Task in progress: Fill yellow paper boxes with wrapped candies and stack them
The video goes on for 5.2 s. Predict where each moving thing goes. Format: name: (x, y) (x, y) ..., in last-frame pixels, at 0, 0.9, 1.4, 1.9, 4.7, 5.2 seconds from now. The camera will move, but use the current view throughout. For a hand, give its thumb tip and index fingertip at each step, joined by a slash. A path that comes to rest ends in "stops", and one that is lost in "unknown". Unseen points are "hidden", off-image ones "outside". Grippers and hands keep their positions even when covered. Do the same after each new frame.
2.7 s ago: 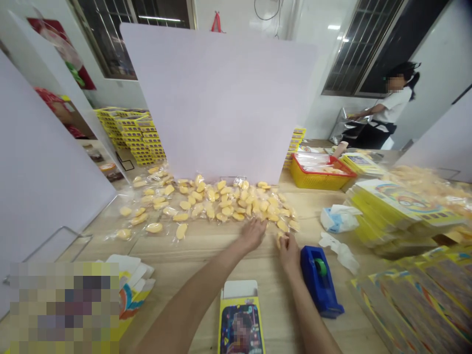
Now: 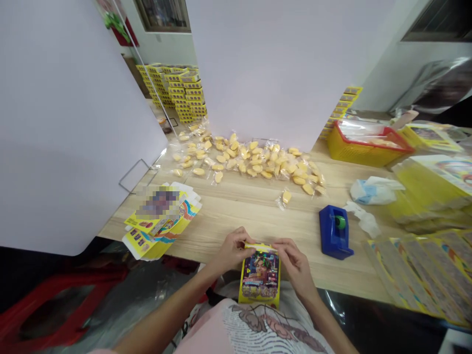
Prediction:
yellow paper box with portrait print: (260, 275) (265, 275) (264, 261) (259, 254) hidden hidden
left hand: (256, 249)/(256, 247) (262, 250)/(260, 248) (270, 238)/(265, 230) (269, 233)/(266, 226) unknown
right hand: (277, 250)/(271, 250) (278, 252)/(275, 255) (346, 238)/(343, 240) (348, 253)/(342, 255) unknown

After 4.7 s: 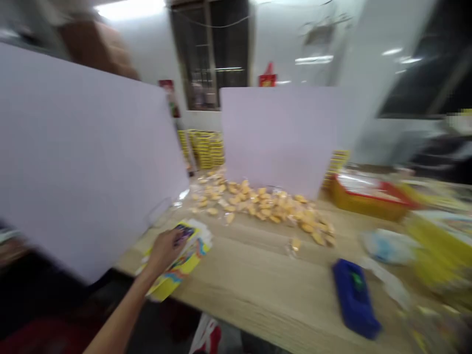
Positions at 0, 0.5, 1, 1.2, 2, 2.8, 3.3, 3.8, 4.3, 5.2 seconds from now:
yellow paper box with portrait print: hidden (171, 247) (261, 281) (274, 296) (270, 294) (270, 294) (270, 294) (262, 292) (263, 275) (263, 275)
wrapped yellow candy: (295, 245) (295, 245) (295, 245) (295, 245) (295, 245) (295, 245) (295, 245) (295, 245) (288, 245) (272, 253)
wrapped yellow candy: hidden hidden hidden hidden (271, 231) (277, 241) (267, 269) hidden hidden hidden
wrapped yellow candy: hidden hidden hidden (315, 230) (302, 238) (295, 252) (278, 273) hidden hidden hidden
wrapped yellow candy: hidden hidden hidden hidden hidden (229, 217) (229, 217) (229, 217) (229, 218) (266, 247)

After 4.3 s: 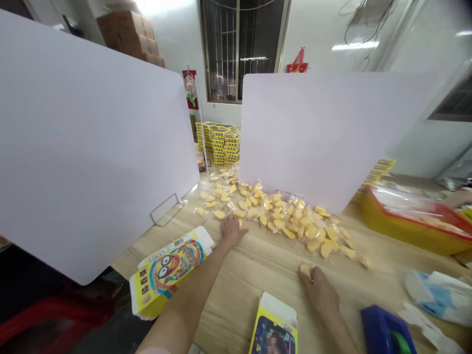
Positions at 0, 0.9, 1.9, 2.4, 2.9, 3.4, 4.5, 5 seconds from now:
yellow paper box with portrait print: (274, 332) (274, 332) outside outside outside outside stops
wrapped yellow candy: (305, 269) (287, 283) hidden hidden hidden hidden hidden hidden
wrapped yellow candy: (239, 223) (279, 273) (278, 294) (278, 308) hidden hidden hidden hidden
left hand: (248, 226)/(241, 217) (286, 268)/(284, 276) (278, 318)/(271, 322) (274, 335)/(269, 297) outside/(272, 320) outside/(271, 335) (277, 336)/(274, 334) (278, 341)/(277, 347)
right hand: (305, 269)/(311, 278) (292, 268)/(292, 279) (282, 319)/(291, 342) (307, 332)/(316, 314) (280, 350)/(272, 325) outside/(315, 345) (299, 347)/(300, 353) outside

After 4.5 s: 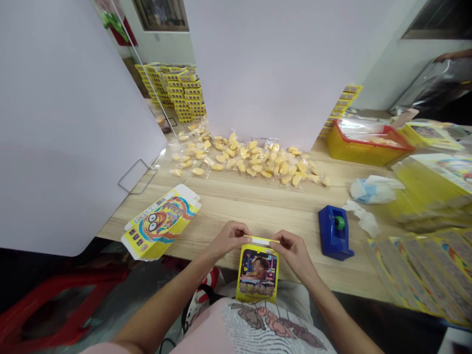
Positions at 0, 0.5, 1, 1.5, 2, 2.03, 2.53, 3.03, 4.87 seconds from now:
yellow paper box with portrait print: (259, 272) (260, 273) (261, 274) (266, 274) (263, 260) (263, 261) (260, 256) (260, 266) hidden
left hand: (255, 241)/(253, 241) (256, 244)/(256, 247) (258, 243)/(257, 247) (263, 254)/(262, 243) (264, 236)/(260, 225) (263, 236)/(260, 224) (263, 235)/(260, 226) (273, 249)/(275, 240) unknown
right hand: (271, 243)/(272, 246) (275, 253)/(274, 252) (277, 253)/(276, 253) (280, 256)/(277, 253) (346, 238)/(342, 240) (345, 238)/(342, 240) (348, 253)/(343, 254) (296, 249)/(298, 257) unknown

